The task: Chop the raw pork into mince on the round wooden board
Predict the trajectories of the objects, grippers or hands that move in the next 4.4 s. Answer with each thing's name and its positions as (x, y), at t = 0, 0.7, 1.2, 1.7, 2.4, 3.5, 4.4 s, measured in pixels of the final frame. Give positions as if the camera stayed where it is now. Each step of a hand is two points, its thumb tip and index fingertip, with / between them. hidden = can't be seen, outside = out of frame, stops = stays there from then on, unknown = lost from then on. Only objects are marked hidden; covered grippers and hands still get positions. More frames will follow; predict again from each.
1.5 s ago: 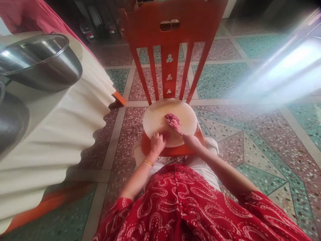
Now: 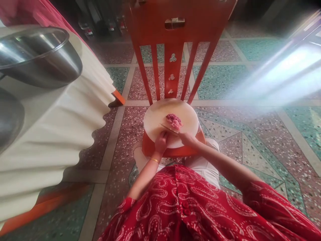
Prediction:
kitchen knife: (171, 130) (166, 132) (170, 129) (158, 126) (171, 128) stops
right hand: (181, 137)/(176, 132) (177, 137)/(170, 131) (181, 137)/(174, 130) (170, 135)/(165, 128) (182, 139)/(175, 130) stops

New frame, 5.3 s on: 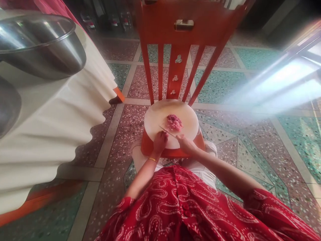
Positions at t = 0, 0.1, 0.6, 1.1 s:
kitchen knife: (169, 132) (167, 133) (169, 133) (160, 128)
right hand: (183, 143)/(177, 138) (179, 143)/(173, 136) (180, 141)/(173, 133) (171, 138)/(166, 132)

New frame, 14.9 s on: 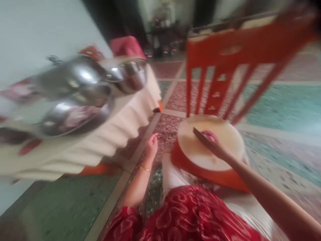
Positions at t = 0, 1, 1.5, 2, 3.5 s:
fatty chunk of raw pork: hidden hidden (66, 81) (168, 113) (201, 147)

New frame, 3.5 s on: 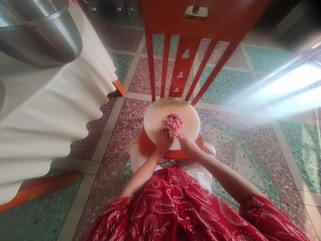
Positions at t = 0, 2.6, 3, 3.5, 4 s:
kitchen knife: (172, 131) (162, 131) (161, 130) (165, 131) (161, 132)
fatty chunk of raw pork: (170, 134) (165, 136) stops
left hand: (170, 137)/(170, 133) (165, 136)/(166, 136) stops
right hand: (182, 142)/(176, 131) (174, 139)/(164, 126) (175, 139)/(164, 127) (174, 137)/(167, 124) (175, 139)/(163, 128)

